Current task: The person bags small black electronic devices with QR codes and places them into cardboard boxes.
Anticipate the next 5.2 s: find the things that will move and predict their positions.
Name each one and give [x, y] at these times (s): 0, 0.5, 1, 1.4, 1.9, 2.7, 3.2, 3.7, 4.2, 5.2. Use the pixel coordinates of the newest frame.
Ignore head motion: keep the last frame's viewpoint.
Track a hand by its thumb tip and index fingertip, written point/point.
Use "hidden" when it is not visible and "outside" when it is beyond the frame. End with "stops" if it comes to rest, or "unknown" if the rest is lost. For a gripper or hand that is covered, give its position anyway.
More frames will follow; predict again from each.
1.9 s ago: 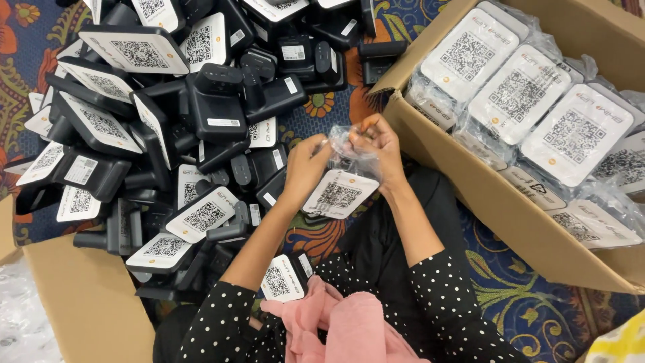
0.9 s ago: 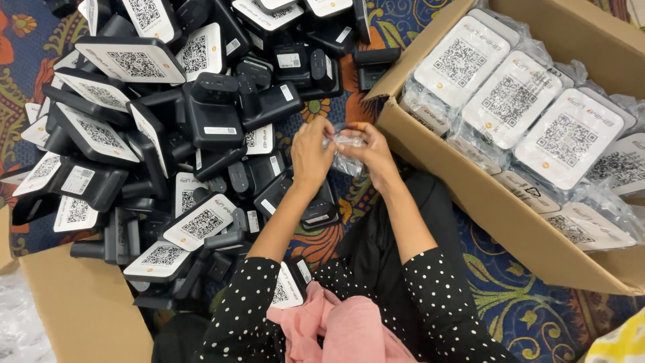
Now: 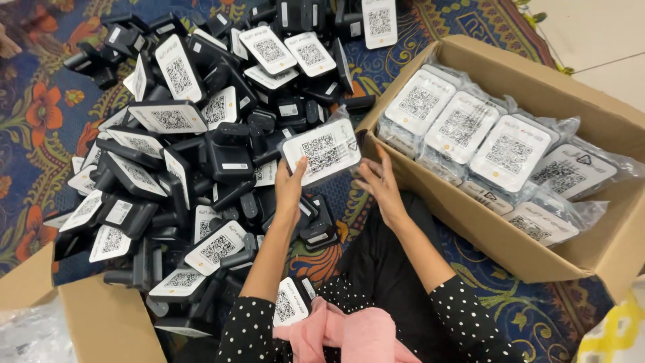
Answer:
QR code device in clear bag: [322, 152] [564, 163] [602, 179] [587, 179] [601, 182] hidden hidden hidden hidden hidden
clear plastic bag: hidden hidden hidden hidden hidden hidden outside outside [211, 281] [250, 269]
left hand: [308, 160]/[305, 159] [485, 174]/[464, 154] [523, 206]/[530, 165] [511, 207]/[525, 176] [506, 202]/[521, 175] [125, 314]/[99, 309] outside outside [147, 326]/[157, 297] [205, 296]/[215, 299]
right hand: [364, 167]/[376, 146] [539, 167]/[557, 142] [568, 180]/[567, 169] [557, 180]/[557, 174] [557, 188]/[592, 155] [144, 336]/[124, 319] outside outside/[71, 353] [250, 236]/[256, 223] [281, 221]/[277, 222]

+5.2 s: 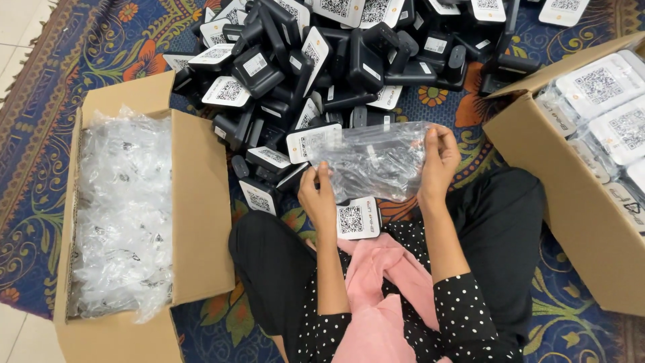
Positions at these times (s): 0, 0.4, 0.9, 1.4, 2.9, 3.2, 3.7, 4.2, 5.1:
black QR code device: [388, 145] [388, 145] [388, 145] [402, 147] [414, 120] [401, 127] [382, 111] [385, 139] [389, 162]
clear plastic bag: [375, 161] [373, 156] [370, 144] [368, 146] [376, 130] [383, 107] [398, 117] [389, 139] [393, 155]
left hand: [322, 165]/[322, 174] [301, 172]/[303, 164] [330, 183]/[336, 169] [345, 145]/[348, 156] [373, 105]/[392, 77] [367, 127]/[398, 92] [412, 160]/[442, 128] [359, 124]/[361, 100] [388, 176]/[385, 144]
right hand: [435, 130]/[427, 131] [437, 109]/[429, 113] [419, 81]/[400, 90] [391, 161]/[396, 156] [457, 136]/[450, 111] [429, 139]/[425, 125] [398, 123]/[398, 121] [385, 151]/[425, 98] [395, 132]/[399, 120]

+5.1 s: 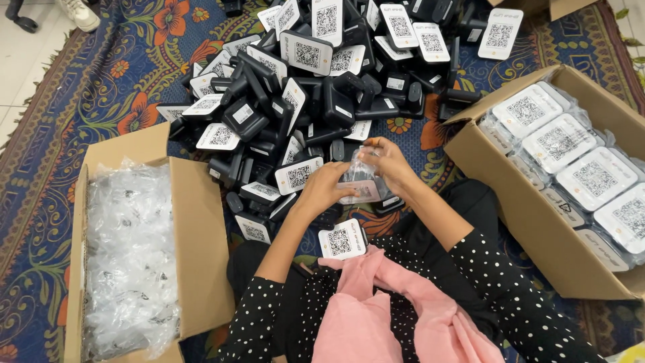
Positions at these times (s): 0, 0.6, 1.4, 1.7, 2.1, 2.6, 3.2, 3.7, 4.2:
black QR code device: [360, 183] [365, 183] [496, 128] [496, 134] [505, 123] [538, 120] [539, 117] [538, 114] [534, 110]
clear plastic bag: [361, 176] [366, 179] [492, 131] [493, 137] [500, 126] [530, 124] [534, 120] [532, 117] [529, 113]
left hand: [358, 196]/[352, 167] [361, 177]/[355, 155] [441, 133]/[450, 135] [441, 147]/[447, 147] [443, 128]/[450, 134] [503, 97]/[487, 115] [535, 100]/[502, 101] [533, 112]/[521, 99] [534, 109]/[526, 105]
right hand: [360, 155]/[363, 144] [367, 151]/[357, 149] [511, 127]/[504, 129] [503, 128]/[510, 121] [507, 128]/[514, 119] [507, 141]/[533, 116] [530, 118]/[530, 123] [530, 117]/[528, 132] [520, 125]/[551, 121]

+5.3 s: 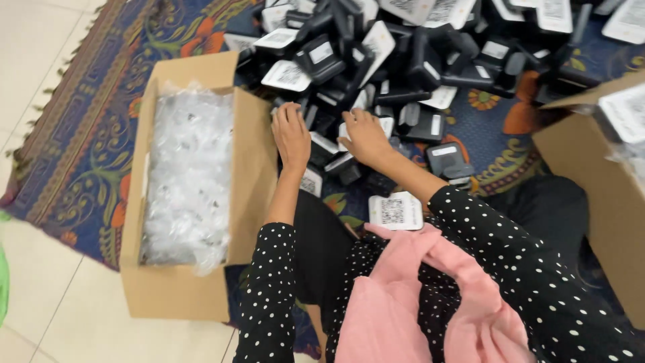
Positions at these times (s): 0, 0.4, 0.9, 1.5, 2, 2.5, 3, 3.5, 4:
black QR code device: [448, 162] [448, 162] [448, 162] [448, 162] [448, 162] [448, 162] [438, 164] [435, 166] [485, 112]
clear plastic bag: hidden hidden [213, 156] [262, 116] [414, 122] [425, 122] [427, 125] [425, 140] [401, 105]
left hand: [300, 113]/[298, 106] [221, 156]/[202, 144] [215, 155]/[213, 152] [266, 103]/[262, 89] [386, 126]/[376, 114] [435, 153]/[423, 132] [415, 152]/[405, 149] [405, 132]/[404, 137] [350, 112]/[347, 106]
right hand: [341, 141]/[346, 113] [250, 174]/[226, 157] [254, 171]/[236, 157] [301, 158]/[300, 114] [439, 141]/[450, 114] [448, 137]/[443, 123] [417, 152]/[451, 139] [413, 169]/[443, 140] [480, 142]/[499, 123]

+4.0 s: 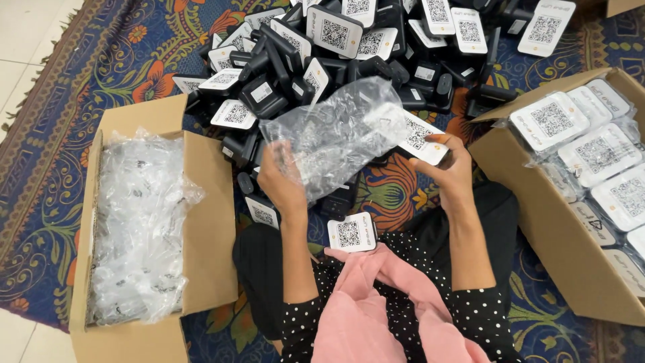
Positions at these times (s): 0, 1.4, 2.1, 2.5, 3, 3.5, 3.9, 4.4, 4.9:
black QR code device: [411, 134] [363, 190] [343, 176] [359, 187] [356, 190] [378, 217] [383, 207] [360, 188] [486, 178]
clear plastic bag: [333, 136] [332, 179] [351, 178] [360, 186] [357, 188] [383, 208] [386, 201] [364, 186] [497, 176]
left hand: [284, 149]/[281, 143] [329, 158]/[330, 150] [403, 192]/[410, 178] [372, 171]/[377, 172] [353, 179]/[361, 183] [368, 181]/[369, 172] [382, 215]/[375, 168] [342, 179]/[327, 165] [470, 159]/[464, 141]
right hand: [411, 162]/[427, 142] [371, 184]/[377, 164] [389, 180]/[374, 178] [387, 176]/[374, 170] [375, 187]/[387, 154] [385, 172]/[378, 171] [388, 172]/[389, 164] [396, 168]/[400, 159] [462, 172]/[503, 122]

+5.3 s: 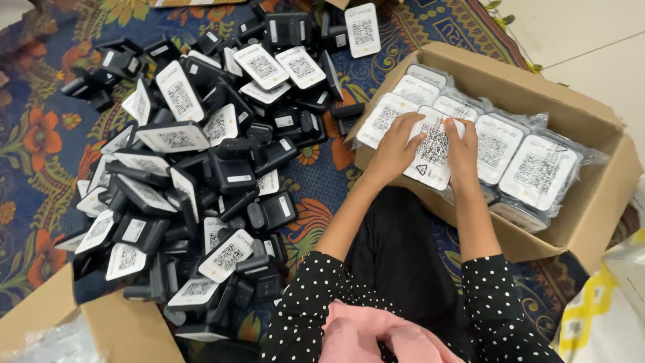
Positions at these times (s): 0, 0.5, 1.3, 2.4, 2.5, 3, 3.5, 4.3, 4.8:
black QR code device: [433, 147] [446, 131] [445, 130] [443, 114] [443, 106] [441, 45] stops
clear plastic bag: [433, 149] [445, 134] [445, 133] [442, 118] [442, 109] [439, 48] stops
cardboard box of bagged devices: [489, 151] [489, 151] [489, 151] [489, 151] [490, 155] [488, 137] [483, 134] [476, 131] [468, 132]
black QR code device: [348, 116] [348, 116] [348, 116] [348, 116] [348, 116] [348, 116] [348, 116] [348, 116] [360, 93]
left hand: [423, 134]/[420, 112] [423, 133]/[429, 119] [423, 133]/[431, 130] [407, 137]/[427, 118] [406, 127]/[429, 110] [411, 67]/[439, 61] [431, 108]/[440, 95] [416, 110]/[409, 110] [372, 104]/[354, 95]
right hand: [449, 119]/[445, 119] [452, 119]/[456, 118] [452, 123]/[447, 122] [412, 177]/[426, 152] [411, 168]/[425, 143] [403, 102]/[422, 83] [413, 121]/[441, 96] [409, 117]/[412, 120] [398, 142]/[411, 131]

